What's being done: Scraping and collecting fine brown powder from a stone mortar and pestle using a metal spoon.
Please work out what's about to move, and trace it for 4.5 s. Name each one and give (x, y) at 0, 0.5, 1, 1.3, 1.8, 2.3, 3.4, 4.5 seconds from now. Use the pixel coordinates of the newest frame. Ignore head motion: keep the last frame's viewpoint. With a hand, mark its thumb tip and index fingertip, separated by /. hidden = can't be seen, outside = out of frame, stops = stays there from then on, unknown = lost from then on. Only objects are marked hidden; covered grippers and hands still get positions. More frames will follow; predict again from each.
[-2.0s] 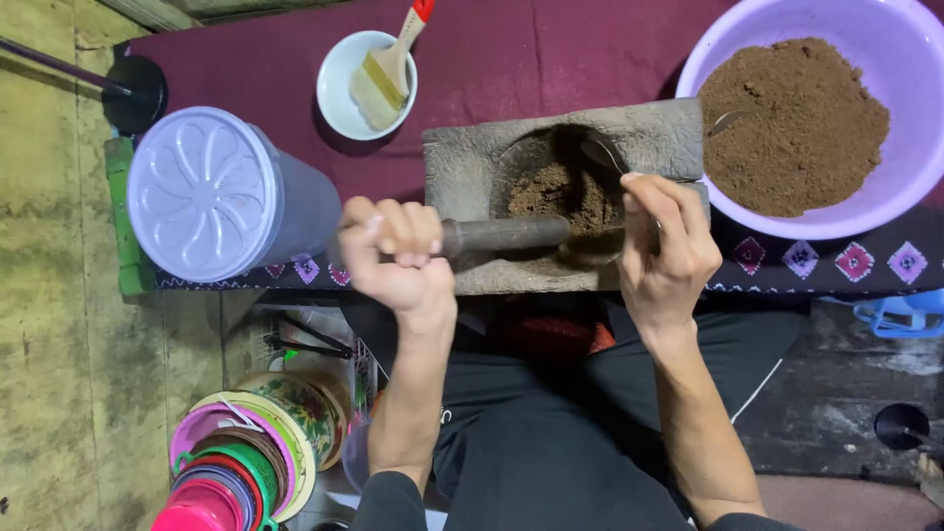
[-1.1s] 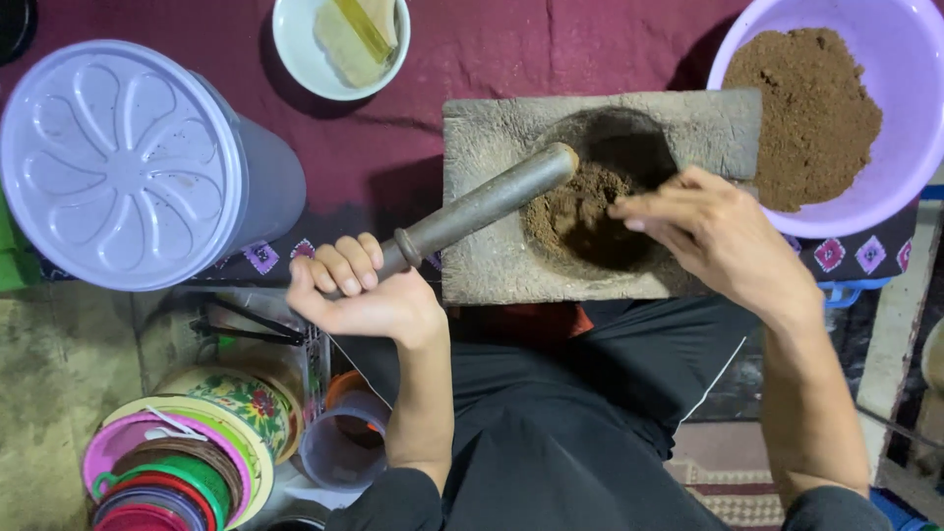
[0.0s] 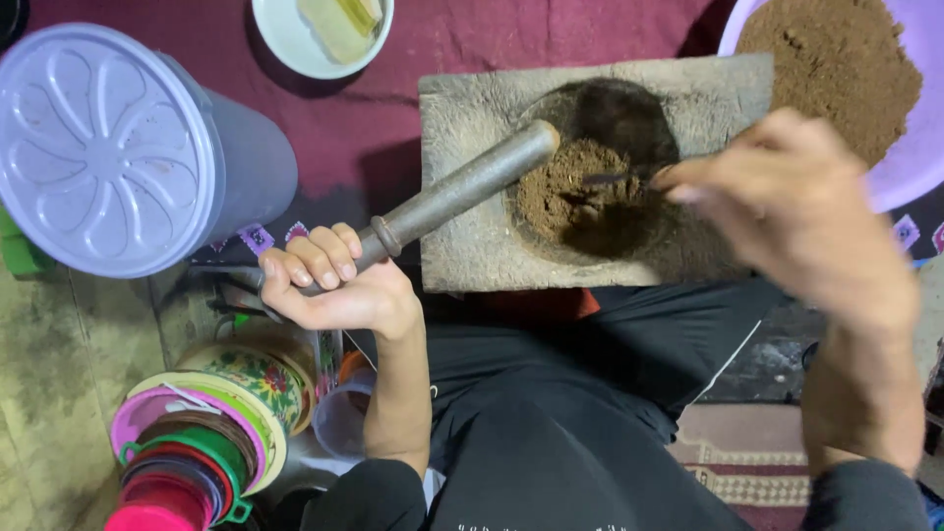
metal spoon: (646, 176) (631, 198) (640, 180) (646, 174) (637, 158) (641, 147) (582, 200) (618, 176)
left hand: (277, 263)/(310, 287) (275, 267)/(315, 287) (274, 268)/(312, 289) (276, 267)/(310, 287) (277, 267)/(311, 287) (275, 267)/(308, 285) (262, 269)/(311, 288) (251, 276)/(310, 292)
right hand: (682, 204)/(671, 182) (645, 200)/(639, 190) (676, 189)/(670, 179) (662, 172)/(676, 158) (662, 140)/(663, 144) (668, 156)/(668, 142) (609, 231)/(591, 217) (636, 184)/(623, 168)

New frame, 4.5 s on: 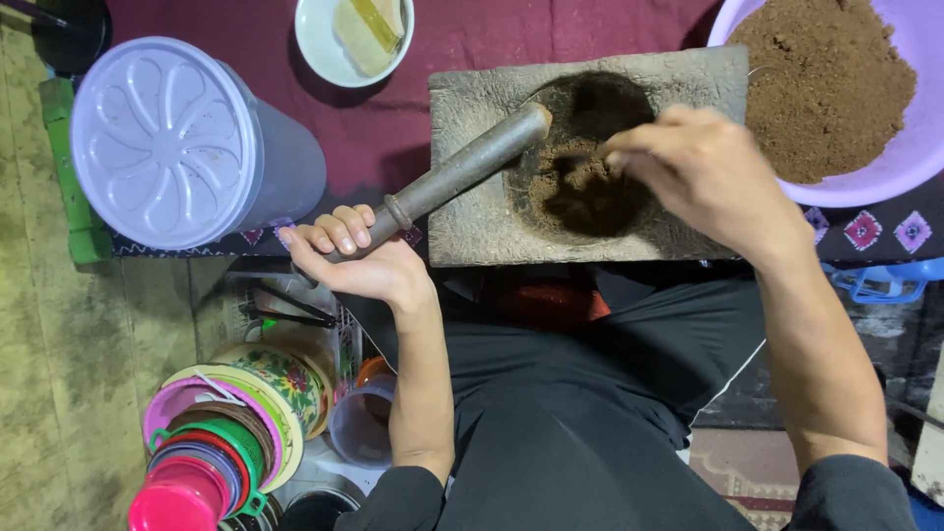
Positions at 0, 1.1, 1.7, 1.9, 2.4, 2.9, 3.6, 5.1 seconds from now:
metal spoon: (605, 155) (654, 149) (621, 180) (601, 184) (630, 181) (647, 180) (591, 221) (618, 189)
left hand: (280, 235)/(329, 253) (290, 234)/(330, 253) (291, 235)/(329, 251) (290, 236)/(330, 250) (296, 233)/(333, 254) (287, 189)/(317, 217) (295, 215)/(332, 240) (291, 221)/(323, 248)
right hand: (620, 162)/(609, 148) (670, 132)/(692, 139) (619, 186)/(639, 176) (614, 195)/(612, 179) (644, 184)/(636, 174) (666, 172)/(658, 170) (598, 234)/(601, 222) (630, 179)/(637, 183)

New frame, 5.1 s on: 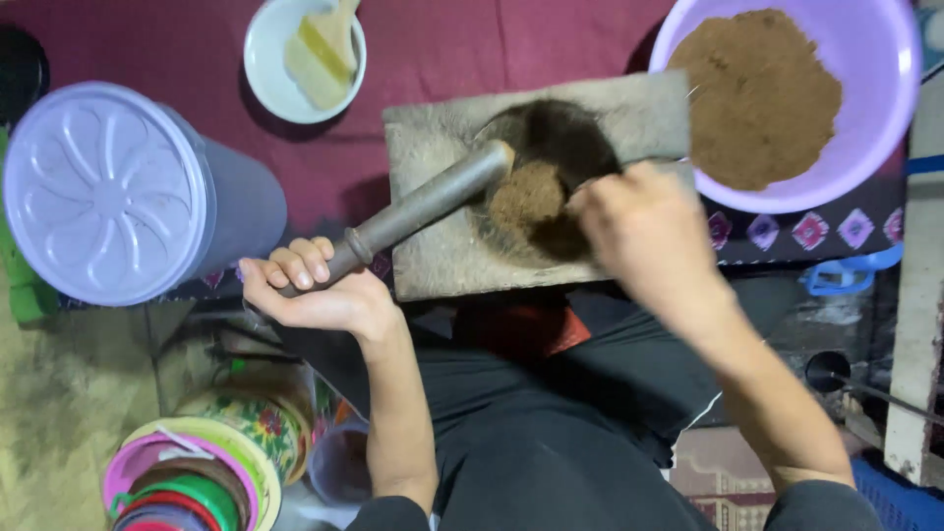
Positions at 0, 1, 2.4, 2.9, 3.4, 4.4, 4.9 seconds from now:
metal spoon: (575, 211) (543, 226) (562, 203) (542, 190) (512, 197) (593, 188) (544, 185)
right hand: (586, 202)/(593, 205) (563, 238)/(548, 234) (574, 205)/(570, 205) (554, 192)/(535, 192) (534, 215)/(519, 214) (615, 197)/(606, 185) (558, 176)/(561, 177)

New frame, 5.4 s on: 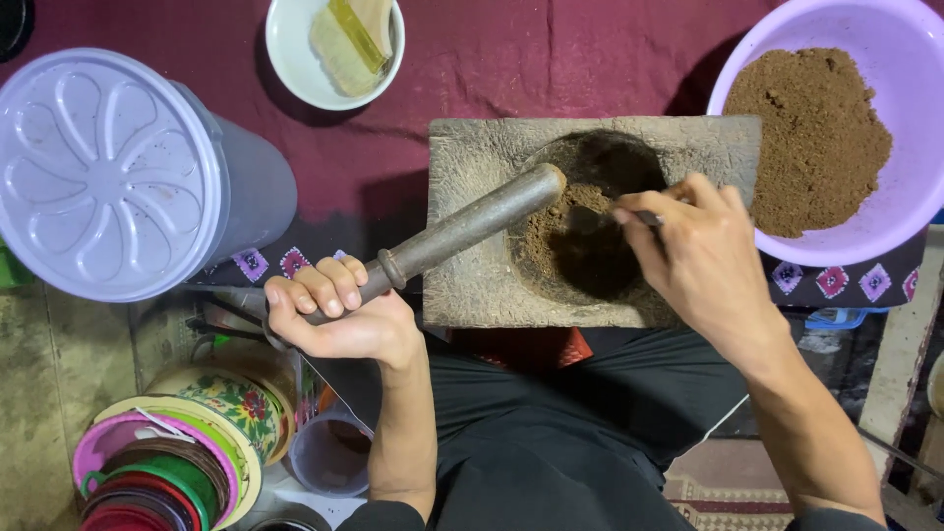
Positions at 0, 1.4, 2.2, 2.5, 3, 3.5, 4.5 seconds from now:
metal spoon: (614, 215) (582, 247) (632, 252) (656, 257) (648, 229) (644, 245) (646, 219)
right hand: (624, 216)/(621, 211) (601, 261)/(585, 267) (643, 251)/(641, 247) (670, 263)/(675, 245) (645, 246)/(677, 220) (647, 269)/(665, 249) (641, 222)/(659, 245)

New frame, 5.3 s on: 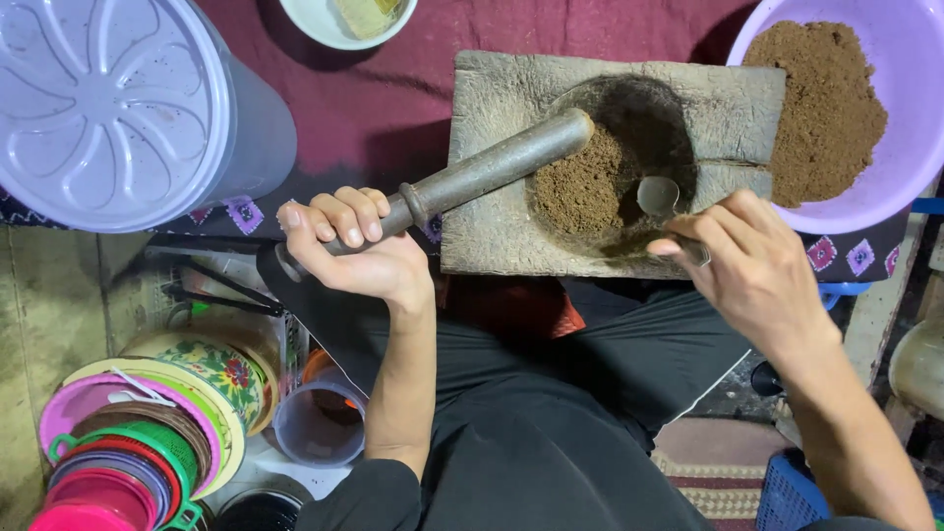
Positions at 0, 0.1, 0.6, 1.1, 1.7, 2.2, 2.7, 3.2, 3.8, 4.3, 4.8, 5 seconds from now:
metal spoon: (674, 223) (668, 224) (656, 229) (662, 228) (664, 226) (670, 228) (685, 234) (665, 231) (680, 232) (675, 231) (685, 217) (708, 201)
right hand: (652, 249)/(684, 232) (643, 245)/(675, 234) (638, 244)/(650, 240) (641, 246)/(661, 237) (640, 241)/(664, 233) (646, 245)/(674, 238) (660, 249)/(687, 245) (640, 247)/(665, 242) (653, 256)/(678, 247) (654, 254)/(671, 245) (667, 239)/(699, 241) (702, 207)/(720, 208)

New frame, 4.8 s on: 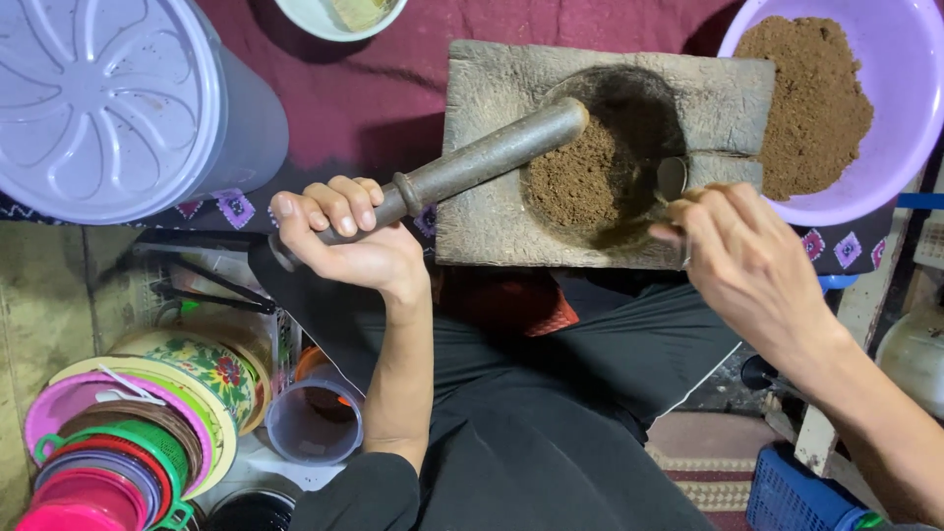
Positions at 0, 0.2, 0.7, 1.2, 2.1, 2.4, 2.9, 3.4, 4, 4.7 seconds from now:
metal spoon: (679, 205) (701, 188) (666, 168) (687, 162) (667, 166) (693, 151) (668, 126) (649, 143) (647, 147) (660, 159)
right hand: (661, 228)/(693, 229) (695, 194)/(713, 195) (677, 168)/(687, 179) (699, 143)/(709, 170) (670, 154)/(677, 179) (696, 138)/(682, 157) (671, 114)/(680, 159) (641, 142)/(683, 166) (649, 128)/(670, 150) (661, 140)/(659, 170)

